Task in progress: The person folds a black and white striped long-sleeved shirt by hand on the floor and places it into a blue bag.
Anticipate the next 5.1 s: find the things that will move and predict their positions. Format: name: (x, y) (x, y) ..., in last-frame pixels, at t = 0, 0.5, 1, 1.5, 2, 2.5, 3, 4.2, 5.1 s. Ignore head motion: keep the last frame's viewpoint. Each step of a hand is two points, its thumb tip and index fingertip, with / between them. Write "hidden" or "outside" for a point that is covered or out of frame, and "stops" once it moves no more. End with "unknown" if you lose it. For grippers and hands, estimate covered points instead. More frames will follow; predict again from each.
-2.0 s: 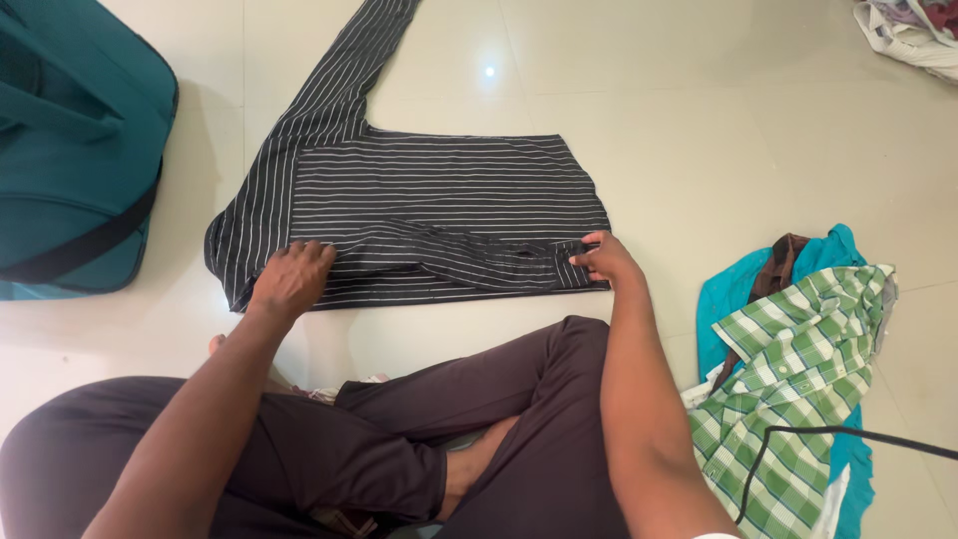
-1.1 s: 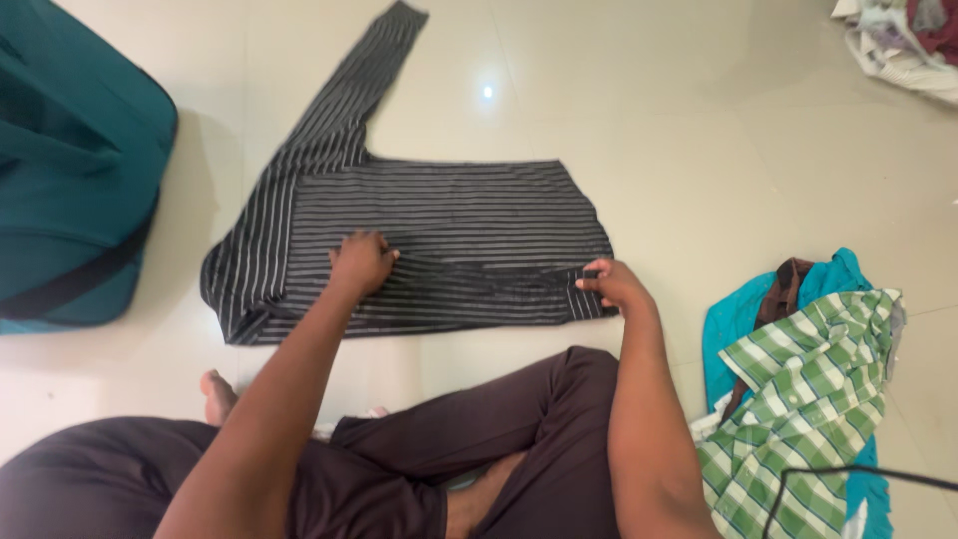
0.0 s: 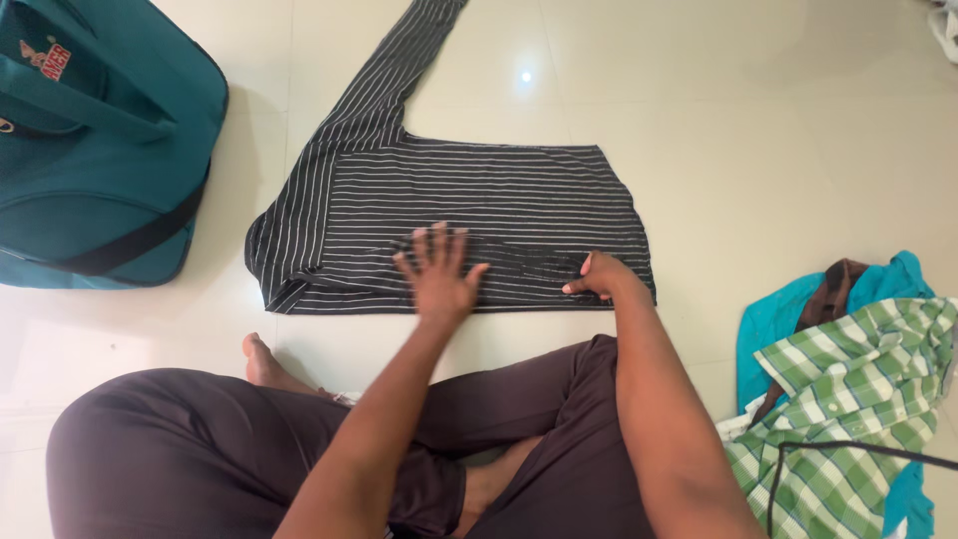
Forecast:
black and white striped long-sleeved shirt: (446, 222) (449, 217) (443, 208) (455, 215) (446, 228) (443, 229) (441, 237) (441, 238) (447, 243)
left hand: (481, 267)/(456, 232) (374, 246)/(342, 221) (376, 235)/(343, 209) (372, 246)/(335, 219) (344, 254)/(296, 236) (401, 262)/(365, 233) (390, 277)/(348, 245) (389, 274)/(349, 245) (360, 273)/(317, 244)
right hand: (565, 293)/(586, 273) (564, 282)/(586, 264) (543, 240)/(557, 205) (532, 280)/(552, 258) (529, 283)/(546, 270) (519, 296)/(542, 280) (522, 310)/(542, 290) (493, 257)/(505, 198) (518, 308)/(531, 251)

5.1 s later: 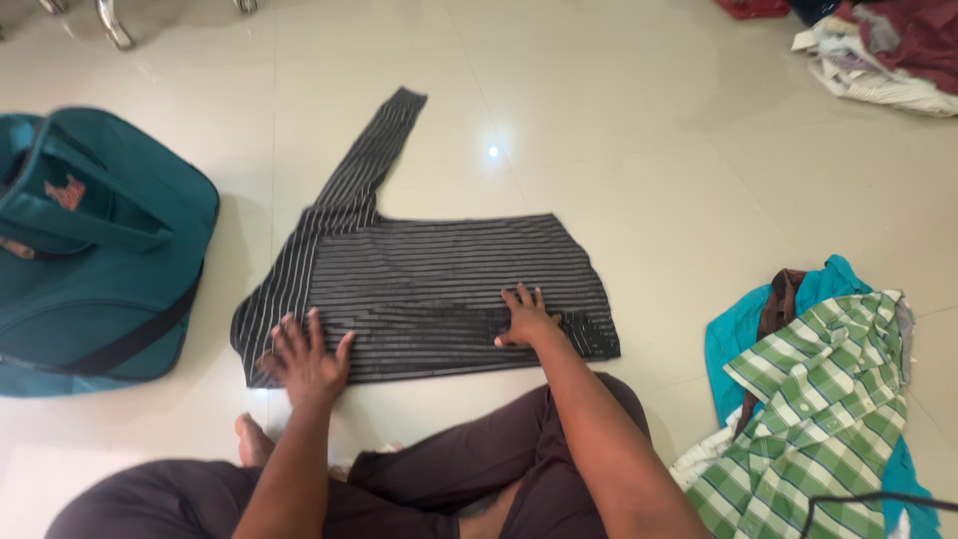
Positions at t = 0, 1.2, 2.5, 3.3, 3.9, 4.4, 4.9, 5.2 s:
black and white striped long-sleeved shirt: (424, 295) (417, 290) (421, 294) (429, 303) (417, 323) (434, 333) (420, 333) (421, 332)
left hand: (345, 331)/(305, 310) (385, 329)/(355, 307) (388, 315)/(359, 298) (312, 238)/(308, 232) (275, 278)/(269, 271) (276, 298)/(275, 298) (270, 310)/(269, 302) (271, 311)/(269, 303)
right hand: (498, 348)/(504, 294) (467, 298)/(479, 248) (546, 234)/(546, 231) (548, 234)/(543, 219) (571, 278)/(569, 272) (582, 311)/(582, 302) (576, 313)/(577, 305) (574, 325)/(573, 315)

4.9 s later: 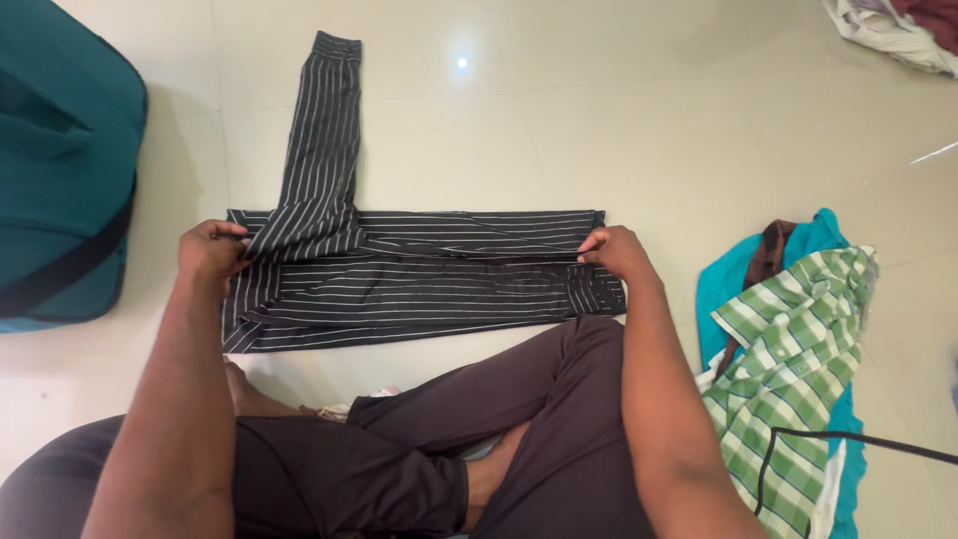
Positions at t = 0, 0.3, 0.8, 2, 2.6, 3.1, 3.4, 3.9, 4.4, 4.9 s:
black and white striped long-sleeved shirt: (419, 275) (421, 274) (420, 270) (433, 260) stops
left hand: (246, 241)/(244, 232) (248, 243)/(246, 234) (350, 257)/(326, 221) (364, 253)/(338, 217) stops
right hand: (583, 262)/(584, 254) (580, 274)/(580, 264) (536, 237)/(570, 206) (507, 240)/(513, 207) (623, 203)/(620, 212) (587, 206)/(602, 205) (587, 202)/(601, 191) (586, 214)/(611, 183) (469, 245)/(472, 213) (545, 215)/(562, 187)

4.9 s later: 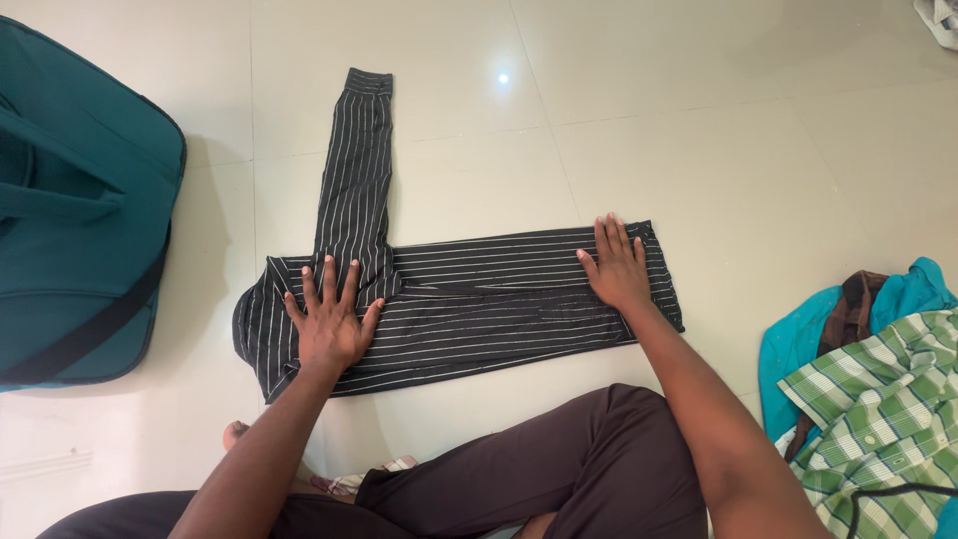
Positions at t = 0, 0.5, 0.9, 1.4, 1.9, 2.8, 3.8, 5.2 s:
black and white striped long-sleeved shirt: (457, 307) (455, 307) (456, 307) (453, 306) (453, 300) (454, 313) (441, 323) (434, 360)
left hand: (378, 303)/(352, 263) (378, 302)/(353, 264) (380, 301)/(354, 262) (380, 299)/(355, 261) (379, 295)/(354, 256) (335, 295)/(291, 280) (368, 177)/(359, 151) (296, 339)/(289, 276)
right hand: (579, 252)/(599, 218) (579, 253)/(600, 220) (497, 258)/(512, 219) (527, 265)/(533, 229) (603, 248)/(619, 215) (494, 339)/(512, 282) (462, 286)/(472, 268) (493, 488)/(445, 470)

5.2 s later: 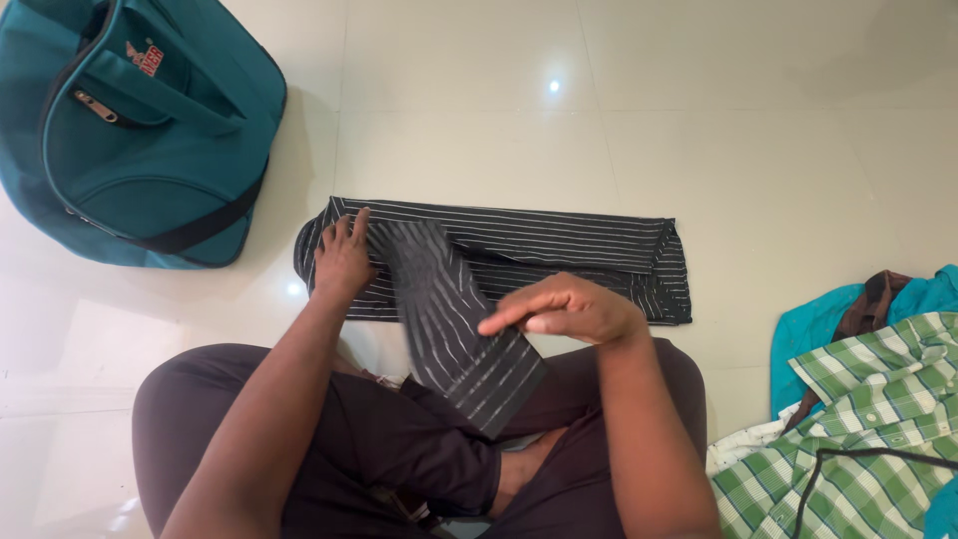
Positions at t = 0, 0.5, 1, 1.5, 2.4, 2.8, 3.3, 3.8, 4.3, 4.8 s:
black and white striped long-sleeved shirt: (482, 273) (499, 261) (504, 265) (502, 263) (480, 272) stops
left hand: (362, 262)/(365, 208) (372, 273)/(384, 248) (373, 238)/(375, 228) (372, 239)/(380, 236) (467, 280)/(456, 249) (445, 275)/(457, 263) (442, 274)/(453, 259) (436, 277)/(447, 266) (444, 274)/(454, 266) (473, 247)/(455, 220)
right hand: (531, 330)/(495, 318) (581, 213)/(587, 203) (673, 240)/(668, 218) (675, 213)/(668, 200) (640, 240)/(645, 240) (638, 251)/(650, 239) (639, 251)/(646, 248) (636, 254)/(642, 244) (635, 249)/(647, 234) (614, 232)/(620, 217)

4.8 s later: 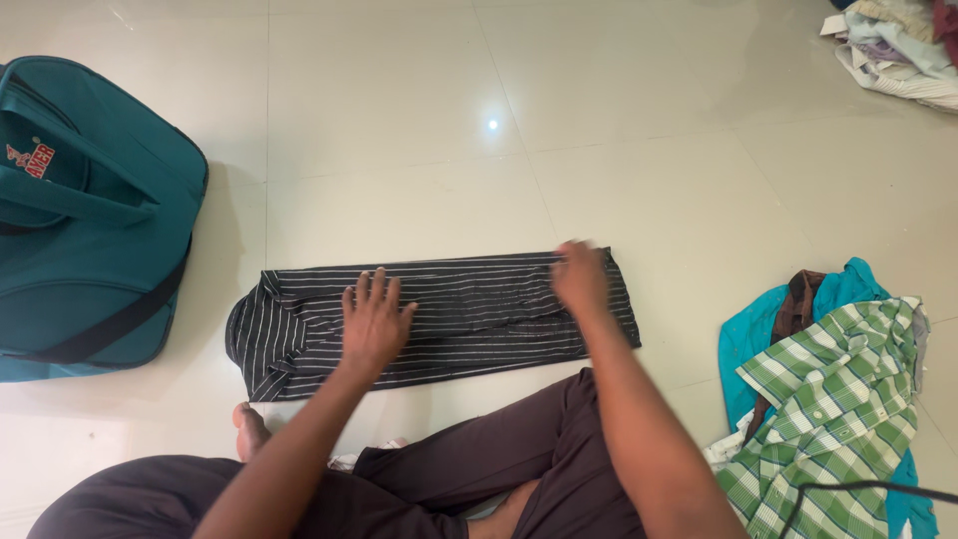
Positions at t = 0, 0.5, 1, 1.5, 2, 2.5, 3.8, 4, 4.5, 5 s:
black and white striped long-sleeved shirt: (434, 320) (425, 315) (422, 314) (419, 310) (423, 308) (423, 304) (426, 301) stops
left hand: (416, 303)/(395, 277) (364, 295)/(331, 269) (339, 294)/(303, 271) (340, 292)/(306, 269) (340, 289)/(304, 267) (463, 281)/(438, 244) (357, 292)/(326, 266) (357, 292)/(327, 265) (358, 294)/(327, 266) (359, 258)/(327, 233)
right hand: (558, 267)/(562, 252) (481, 283)/(493, 249) (517, 273)/(527, 239) (560, 242)/(575, 225) (543, 245)/(559, 220) (513, 274)/(525, 234) (483, 263)/(488, 233) (564, 244)/(578, 218) (526, 268)/(535, 233) (526, 270)/(535, 236)

